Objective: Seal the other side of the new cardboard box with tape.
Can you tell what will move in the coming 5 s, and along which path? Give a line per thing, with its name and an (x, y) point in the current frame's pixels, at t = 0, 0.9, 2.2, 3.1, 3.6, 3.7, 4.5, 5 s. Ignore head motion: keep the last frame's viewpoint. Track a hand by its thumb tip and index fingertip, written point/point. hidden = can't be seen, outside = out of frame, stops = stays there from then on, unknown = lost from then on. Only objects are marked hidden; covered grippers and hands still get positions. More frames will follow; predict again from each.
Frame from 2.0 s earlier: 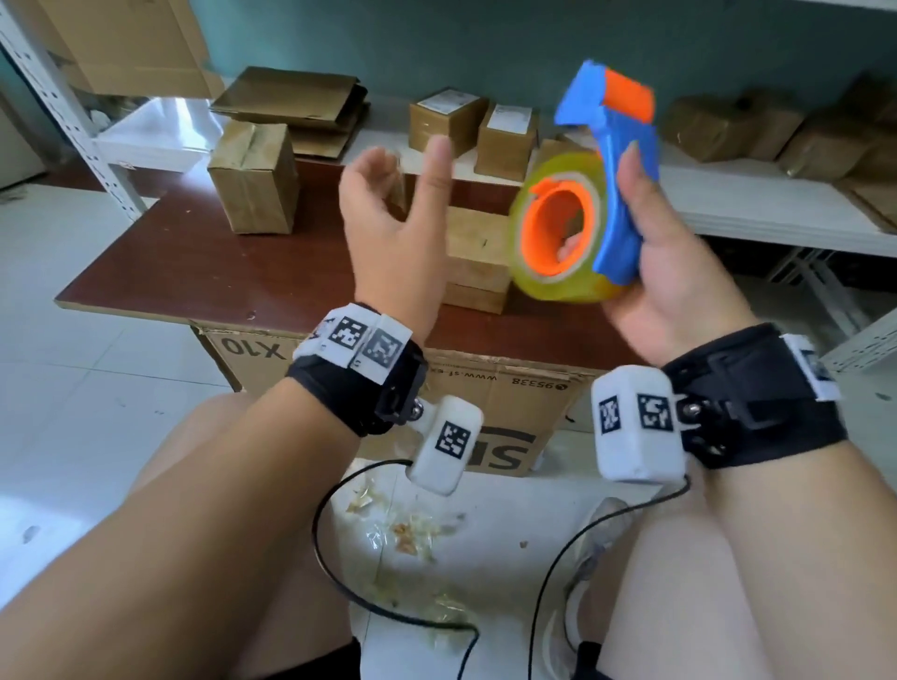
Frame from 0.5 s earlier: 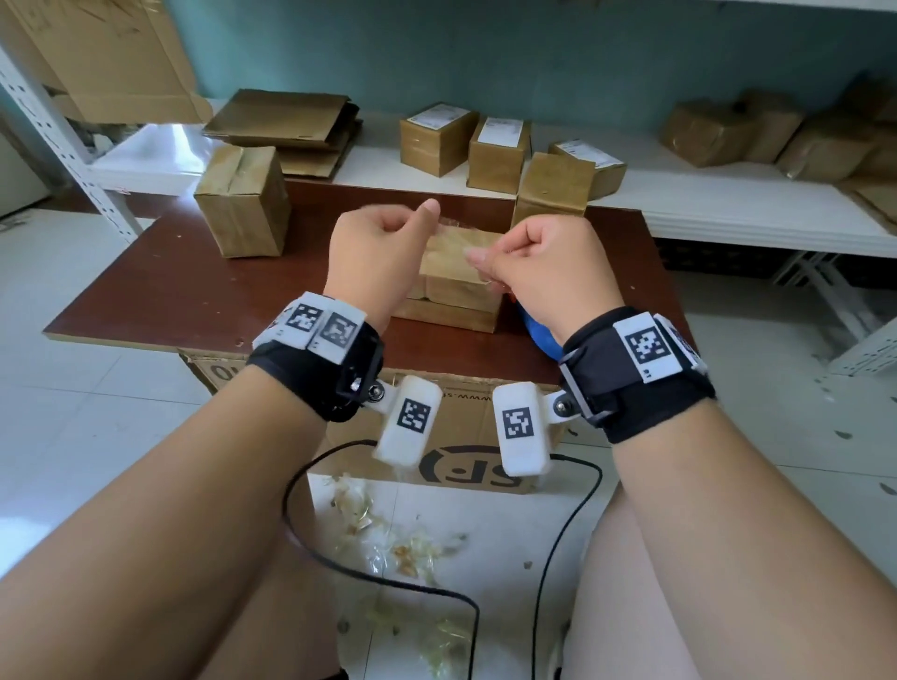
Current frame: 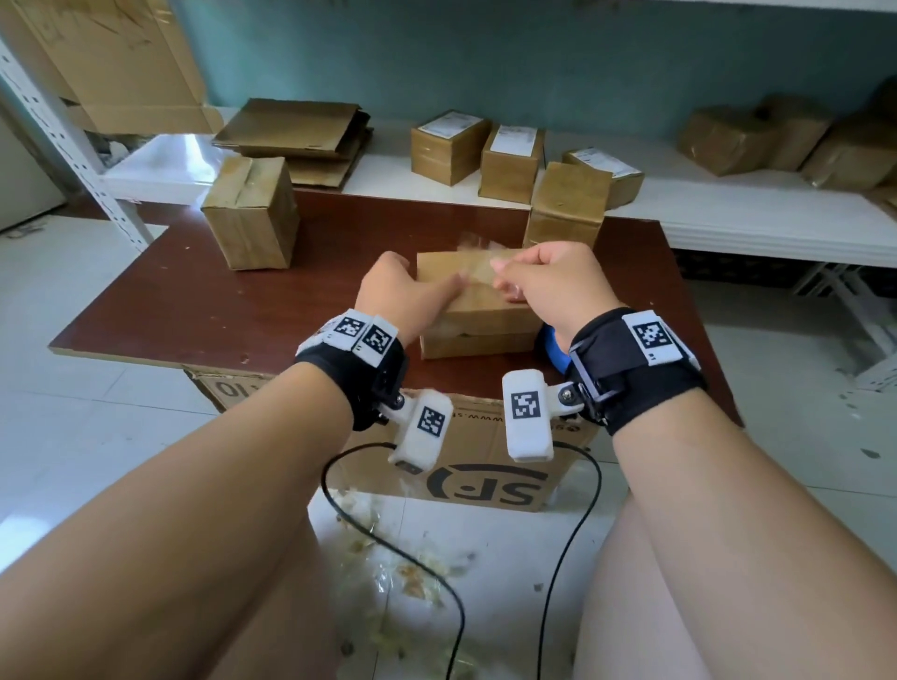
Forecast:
small brown cardboard box: (474, 308) (476, 320) (471, 323) (468, 326) (471, 326) (470, 326) (465, 323) (451, 325)
strip of clear tape: (479, 259) (462, 284) (477, 285) (473, 283) (472, 281) (472, 282) (470, 289) hidden
left hand: (464, 268)/(410, 264) (467, 284)/(426, 273) (467, 284)/(429, 281) (467, 289)/(436, 291) (467, 292)/(438, 295) (468, 292)/(435, 294) (462, 290)/(433, 295) (459, 289)/(438, 296)
right hand: (497, 262)/(498, 285) (470, 274)/(483, 294) (472, 275)/(497, 299) (472, 273)/(484, 287) (468, 278)/(492, 258) (470, 278)/(494, 255) (486, 274)/(506, 253) (475, 276)/(499, 272)

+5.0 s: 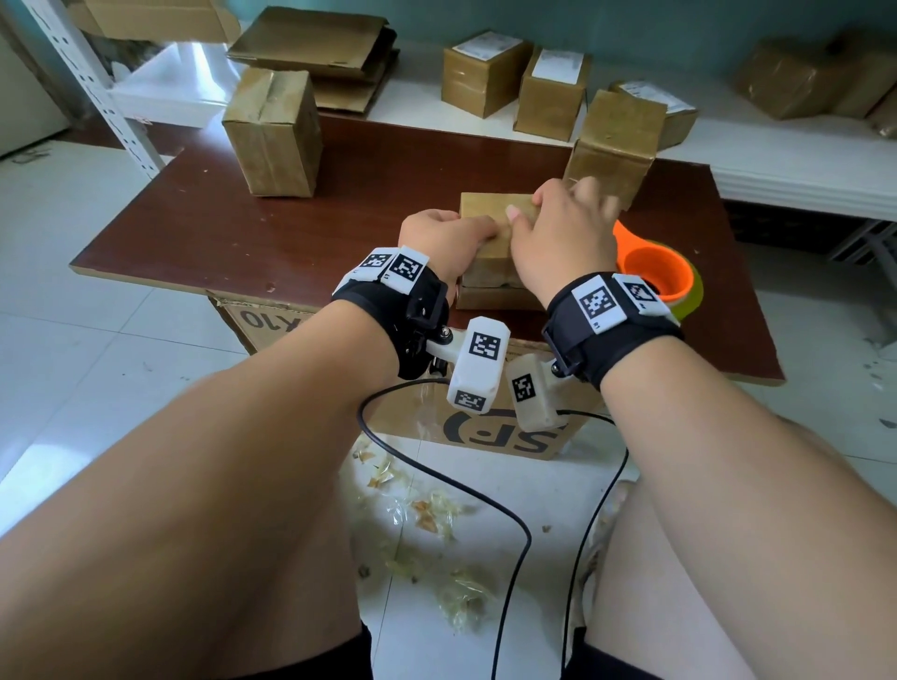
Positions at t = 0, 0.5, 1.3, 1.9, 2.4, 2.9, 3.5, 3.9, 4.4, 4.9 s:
small brown cardboard box: (496, 252) (492, 249) (488, 249) (485, 251) (512, 246) (527, 216) (538, 184) (542, 195) (535, 219) (514, 200)
left hand: (498, 221)/(473, 229) (486, 223)/(470, 229) (474, 220)/(473, 230) (447, 207)/(466, 228) (496, 201)/(461, 217) (470, 166)/(478, 162) (496, 139)/(462, 123) (539, 187)/(505, 190) (454, 188)/(464, 236) (449, 182)/(466, 177)
right hand: (517, 208)/(540, 206) (514, 211)/(537, 209) (502, 208)/(537, 207) (490, 209)/(544, 205) (549, 192)/(599, 175) (547, 180)/(617, 176) (572, 159)/(620, 145) (555, 182)/(609, 151) (597, 174)/(603, 156) (567, 208)/(587, 181)

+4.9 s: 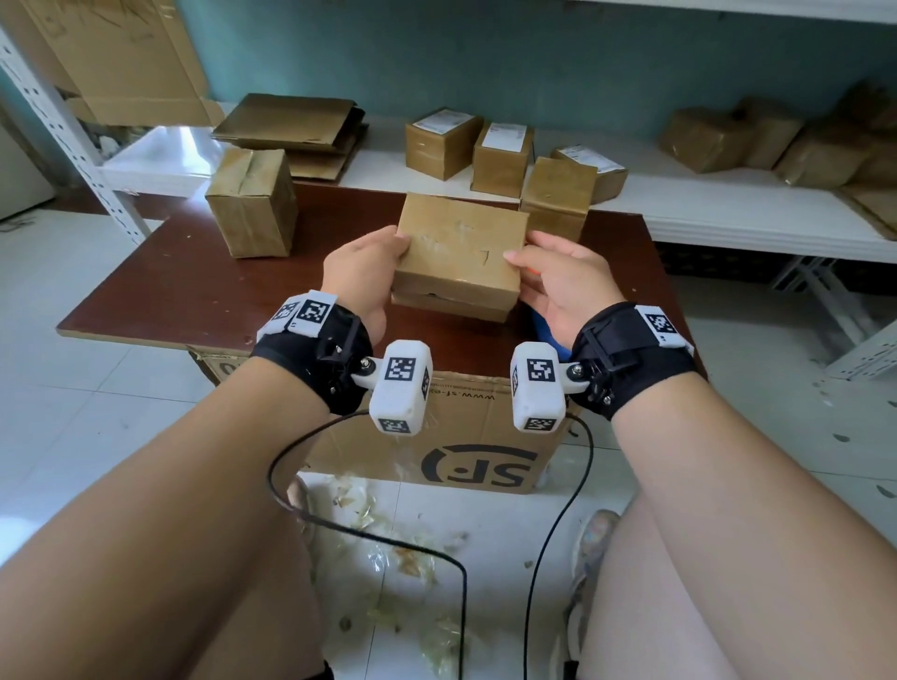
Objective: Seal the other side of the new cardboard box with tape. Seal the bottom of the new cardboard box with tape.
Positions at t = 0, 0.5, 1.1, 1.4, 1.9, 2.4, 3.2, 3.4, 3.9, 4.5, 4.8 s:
small brown cardboard box: (460, 257) (449, 297) (430, 307) stops
blue and orange tape dispenser: (549, 334) (549, 334) (554, 297) (555, 250) (531, 236) (536, 233) (491, 283) (481, 296) (474, 306) (479, 320) (487, 329)
left hand: (405, 243)/(419, 239) (410, 266)/(395, 277) (445, 270)/(457, 277) (494, 239)/(496, 256) (469, 237)/(502, 251) (462, 227)/(495, 250) (442, 228)/(461, 241) (444, 242)/(450, 261) (437, 248)/(438, 270) (439, 280)/(446, 299) (441, 273)/(449, 286)
right hand: (507, 260)/(525, 237) (497, 272)/(513, 250) (540, 304)/(575, 316) (589, 222)/(557, 228) (578, 184)/(520, 203) (586, 172)/(522, 205) (460, 296)/(517, 334) (454, 309)/(519, 344) (452, 310)/(498, 343) (456, 329)/(523, 355) (459, 344)/(523, 356)

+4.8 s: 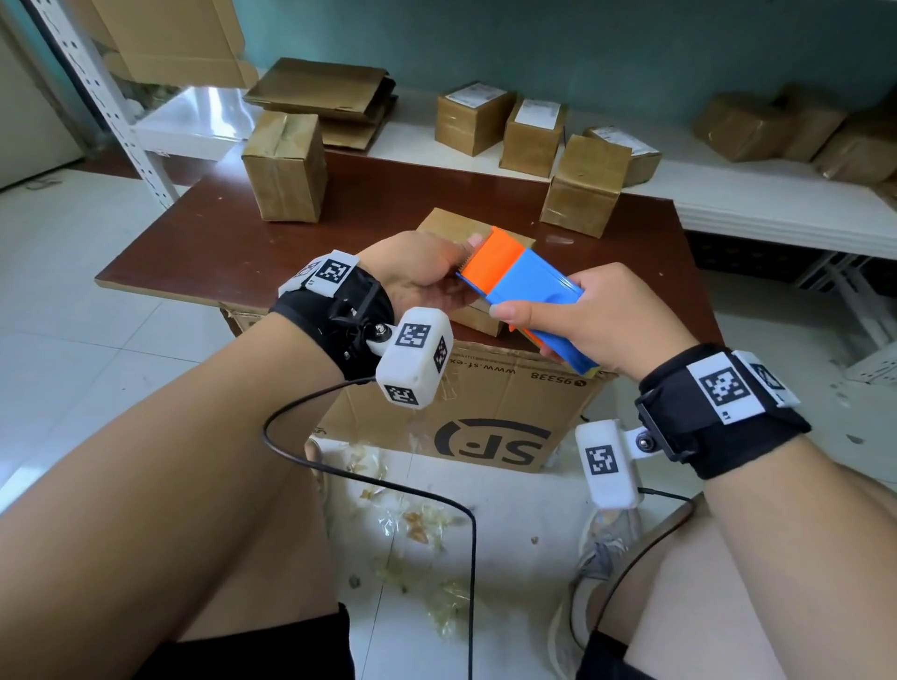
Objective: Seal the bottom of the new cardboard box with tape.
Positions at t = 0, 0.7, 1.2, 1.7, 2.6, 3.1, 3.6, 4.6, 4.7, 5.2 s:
blue and orange tape dispenser: (528, 289) (525, 289) (527, 306) (529, 307) (553, 314) (569, 310) (575, 329) (600, 231) (590, 229) (573, 236)
strip of clear tape: hidden hidden (466, 261) (467, 265) (444, 257) (489, 250) (445, 246) (548, 227) (541, 222) (525, 237)
left hand: (476, 241)/(482, 254) (460, 229)/(461, 241) (464, 233)/(445, 229) (462, 236)/(457, 250) (408, 191)/(408, 202) (457, 187)/(452, 192) (349, 150)/(355, 155) (539, 250)/(543, 246) (531, 244)/(534, 240) (518, 242)/(521, 243)
right hand: (497, 305)/(552, 326) (492, 308)/(534, 328) (492, 330)/(585, 328) (499, 331)/(588, 337) (533, 321)/(616, 343) (552, 314)/(629, 344) (564, 340)/(640, 362) (576, 224)/(629, 261) (570, 224)/(622, 259) (558, 235)/(612, 269)

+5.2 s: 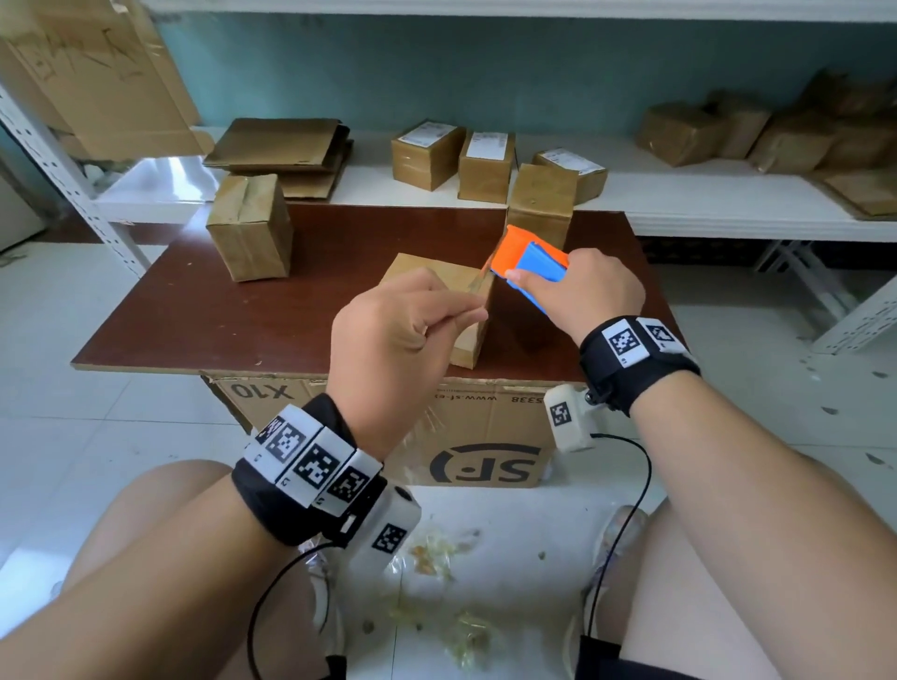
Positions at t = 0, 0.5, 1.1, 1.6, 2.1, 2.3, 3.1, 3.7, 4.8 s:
blue and orange tape dispenser: (531, 264) (559, 303) (572, 299) stops
strip of clear tape: (482, 280) (388, 279) (470, 318) (480, 321) (497, 297) (469, 301) (430, 307) (401, 270) (398, 280)
left hand: (471, 297)/(474, 296) (373, 249)/(382, 259) (461, 289)/(478, 300) (475, 282)/(486, 311) (438, 276)/(459, 297) (400, 269)/(419, 281) (341, 278)/(356, 281) (316, 256)/(335, 261) (332, 270)/(308, 242)
right hand: (516, 269)/(569, 293) (549, 298)/(570, 290) (492, 296)/(480, 249) (488, 324)/(493, 290) (534, 264)/(524, 265) (544, 271)/(532, 287) (510, 306)/(520, 306) (462, 252)/(471, 259) (478, 288)/(480, 298)

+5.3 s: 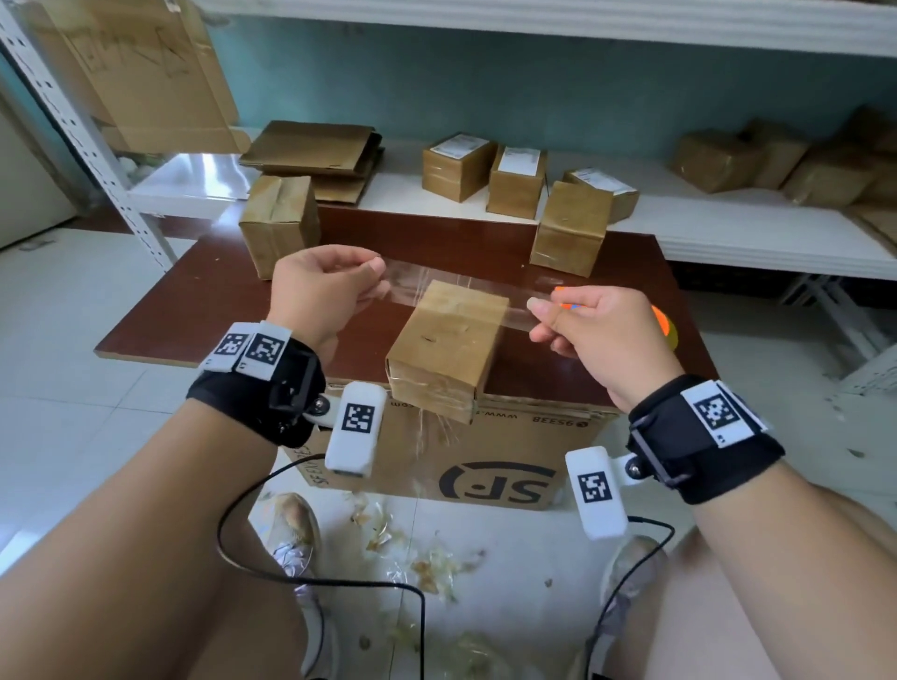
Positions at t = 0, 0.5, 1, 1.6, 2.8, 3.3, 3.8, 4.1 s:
small brown cardboard box: (447, 348) (447, 348) (447, 348) (447, 348) (447, 348) (482, 348) stops
strip of clear tape: (457, 294) (451, 305) (474, 300) (476, 312) stops
left hand: (379, 266)/(379, 265) (385, 274)/(388, 282) (401, 286)/(405, 291) (402, 304)/(401, 303) (416, 330)/(415, 333) (420, 333)/(428, 343) stops
right hand: (536, 296)/(542, 302) (523, 310)/(528, 329) (546, 279)/(551, 300) (548, 293)/(552, 315) (533, 315)/(535, 351) (524, 314)/(527, 353) stops

